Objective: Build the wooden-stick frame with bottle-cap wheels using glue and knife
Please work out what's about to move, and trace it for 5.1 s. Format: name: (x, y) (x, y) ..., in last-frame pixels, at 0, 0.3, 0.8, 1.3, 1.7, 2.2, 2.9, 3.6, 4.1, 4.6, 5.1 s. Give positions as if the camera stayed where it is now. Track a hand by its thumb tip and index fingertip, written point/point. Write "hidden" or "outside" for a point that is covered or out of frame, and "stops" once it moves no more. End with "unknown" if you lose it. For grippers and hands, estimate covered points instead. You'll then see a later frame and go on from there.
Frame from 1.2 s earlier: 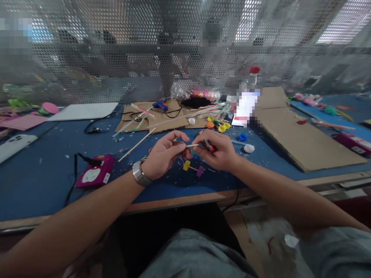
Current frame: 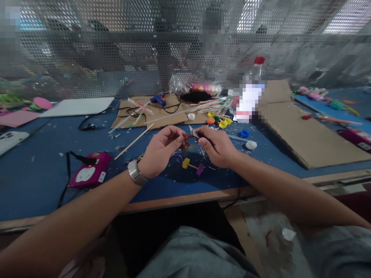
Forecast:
red and black utility knife: (198, 135) (200, 132) (198, 136) (196, 144) stops
short wooden stick: (184, 138) (177, 132) (179, 139) (177, 136) (177, 135) (181, 139) stops
left hand: (186, 136)/(183, 136) (183, 131)/(182, 134) (183, 130)/(182, 137) (187, 135)/(184, 138) (189, 138)/(185, 137) (191, 144)/(197, 136) (193, 142)/(196, 142) (192, 143)/(198, 138) (191, 145)/(201, 137) stops
right hand: (197, 140)/(191, 138) (202, 137)/(194, 137) (199, 142)/(192, 139) (191, 150)/(189, 145) (190, 149)/(190, 145) (189, 149)/(191, 146) (188, 148)/(189, 145) (188, 148)/(191, 146) stops

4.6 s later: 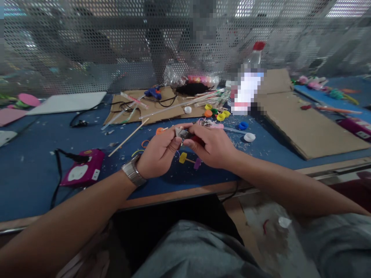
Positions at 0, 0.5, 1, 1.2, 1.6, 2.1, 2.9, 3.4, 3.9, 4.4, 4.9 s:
left hand: (186, 138)/(195, 128) (185, 136)/(196, 129) (185, 136)/(195, 131) (185, 136)/(197, 132) (184, 135)/(183, 148) (179, 131)/(190, 124) (180, 137)/(193, 125) (184, 137)/(193, 128) (183, 139)/(194, 127) (184, 137)/(193, 131) (181, 137)/(191, 122)
right hand: (183, 143)/(189, 141) (182, 142)/(189, 141) (182, 142)/(190, 142) (182, 141)/(190, 141) (182, 141)/(183, 136) (185, 137)/(195, 139) (182, 144)/(192, 145) (182, 144)/(191, 144) (182, 143)/(192, 144) (182, 143)/(189, 143) (182, 141)/(192, 143)

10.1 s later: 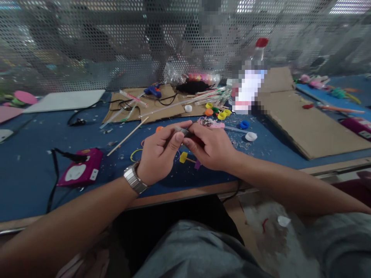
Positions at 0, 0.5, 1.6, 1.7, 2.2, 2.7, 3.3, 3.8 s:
left hand: (184, 132)/(191, 126) (183, 133)/(191, 125) (183, 131)/(180, 145) (183, 132)/(180, 145) (181, 135)/(180, 144) (180, 135)/(179, 146) (180, 135)/(176, 148) (179, 132)/(176, 147)

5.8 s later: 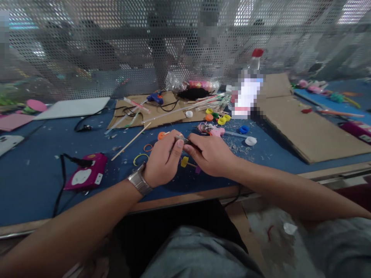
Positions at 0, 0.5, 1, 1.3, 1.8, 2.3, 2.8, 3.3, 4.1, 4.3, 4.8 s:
left hand: (183, 139)/(184, 148) (182, 139)/(183, 150) (183, 139)/(181, 149) (180, 138)/(179, 147) (184, 136)/(180, 144) (185, 139)/(179, 148) (180, 139)/(177, 152) (182, 140)/(177, 151) (183, 143)/(176, 150) (180, 139)/(177, 151) (181, 136)/(181, 149)
right hand: (182, 144)/(191, 151) (181, 145)/(190, 151) (182, 145)/(190, 151) (184, 142)/(196, 148) (188, 136)/(198, 145) (186, 140)/(198, 149) (185, 140)/(196, 150) (184, 141)/(196, 151) (183, 141)/(194, 152) (183, 141)/(195, 152) (185, 138)/(198, 148)

